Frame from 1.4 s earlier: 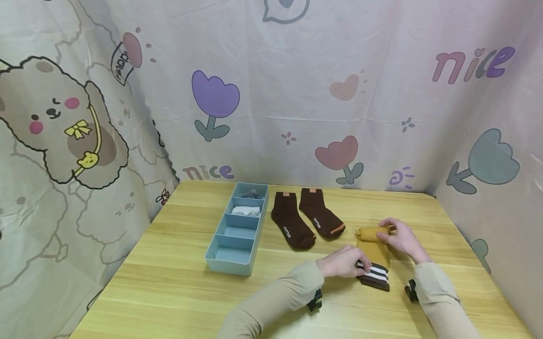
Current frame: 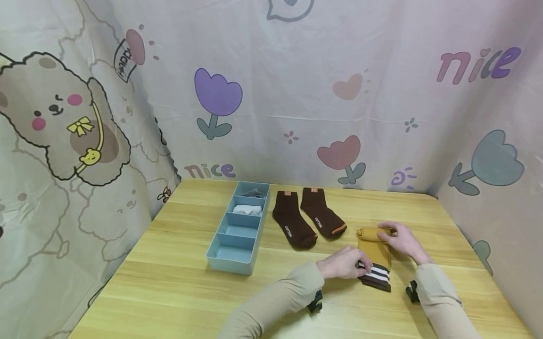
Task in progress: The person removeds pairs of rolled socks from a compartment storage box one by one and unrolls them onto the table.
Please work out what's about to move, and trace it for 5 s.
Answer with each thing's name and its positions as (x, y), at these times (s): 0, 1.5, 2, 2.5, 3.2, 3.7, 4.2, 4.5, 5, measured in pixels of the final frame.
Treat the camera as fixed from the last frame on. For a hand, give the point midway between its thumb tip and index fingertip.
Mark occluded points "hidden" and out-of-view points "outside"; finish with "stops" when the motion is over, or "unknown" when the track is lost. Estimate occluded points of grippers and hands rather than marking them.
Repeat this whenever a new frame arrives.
right hand: (376, 232) (372, 231) (371, 234) (371, 232) (366, 228) (367, 222) (366, 217) (362, 218) (356, 219)

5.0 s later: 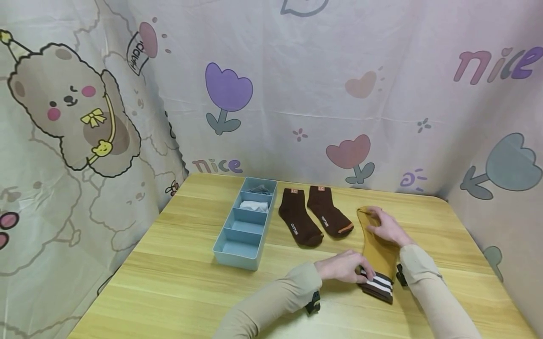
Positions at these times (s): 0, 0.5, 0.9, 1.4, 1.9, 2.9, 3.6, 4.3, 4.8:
yellow sock with striped cuff: (380, 252) (379, 252) (377, 252) (378, 254) (380, 255) (387, 257) (399, 265) (412, 271) (415, 266)
yellow sock with striped cuff: (380, 254) (379, 254) (377, 253) (378, 255) (380, 257) (387, 259) (399, 267) (411, 274) (413, 269)
left hand: (367, 285) (367, 285) (366, 284) (367, 283) (368, 284) (371, 286) (366, 284) (368, 260) (385, 252)
right hand: (364, 220) (362, 220) (363, 217) (362, 218) (362, 220) (385, 225) unknown

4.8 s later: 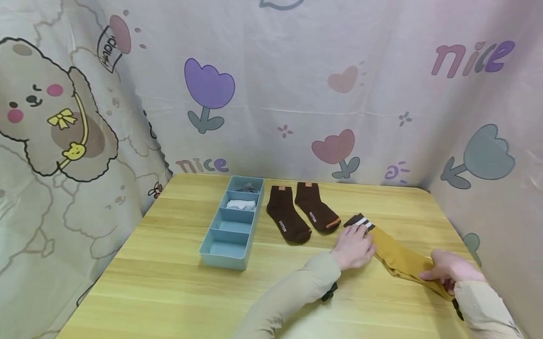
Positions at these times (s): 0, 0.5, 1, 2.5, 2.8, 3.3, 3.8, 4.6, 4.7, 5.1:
yellow sock with striped cuff: (400, 257) (383, 244) (364, 231) (356, 227) stops
yellow sock with striped cuff: (399, 260) (381, 245) (362, 232) (352, 228) stops
left hand: (372, 245) (365, 239) (351, 232) (348, 244) (356, 246) (361, 252) (355, 258) (360, 252) (358, 251) (354, 251)
right hand: (424, 276) (398, 268) (369, 254) (353, 208) (352, 209) (359, 204) stops

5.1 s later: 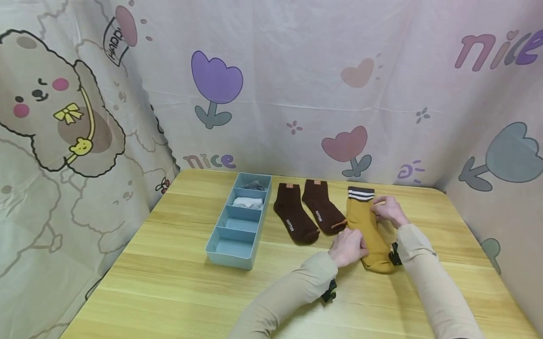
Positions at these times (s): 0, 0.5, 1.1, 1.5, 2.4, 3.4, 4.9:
yellow sock with striped cuff: (367, 228) (368, 228) (370, 228) (370, 228) (370, 229) (371, 230) (394, 233)
left hand: (364, 254) (364, 247) (363, 241) (363, 237) (361, 240) (361, 238) (391, 244)
right hand: (370, 208) (369, 207) (368, 202) (368, 202) (371, 209) (370, 201) (399, 208)

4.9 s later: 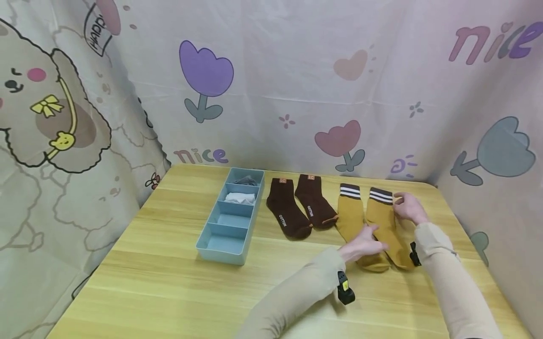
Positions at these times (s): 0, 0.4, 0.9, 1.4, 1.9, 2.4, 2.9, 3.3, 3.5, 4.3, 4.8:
left hand: (383, 239) (373, 243) (371, 241) (347, 228) (281, 204) (212, 199) (209, 210) stops
right hand: (391, 203) (380, 214) (378, 216) (375, 221) (362, 209) (310, 198) (271, 198) (255, 197) (247, 195) (226, 198) (224, 201)

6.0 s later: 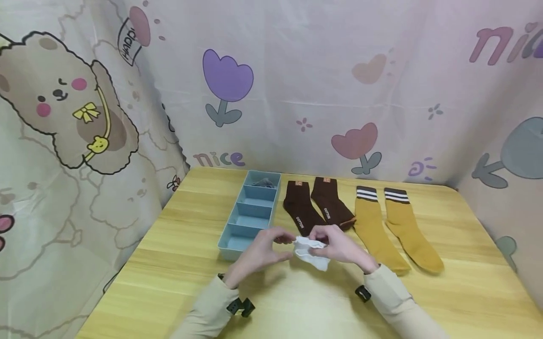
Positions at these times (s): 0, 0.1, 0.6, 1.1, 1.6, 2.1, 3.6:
pair of white socks: (311, 253) (316, 259) (323, 273) (326, 282) (327, 281) (325, 277) (318, 276)
left hand: (289, 250) (294, 256) (302, 267) (309, 276) (310, 285) (309, 286) (299, 283)
right hand: (306, 251) (310, 258) (319, 275) (326, 275) (327, 273) (323, 262) (321, 248)

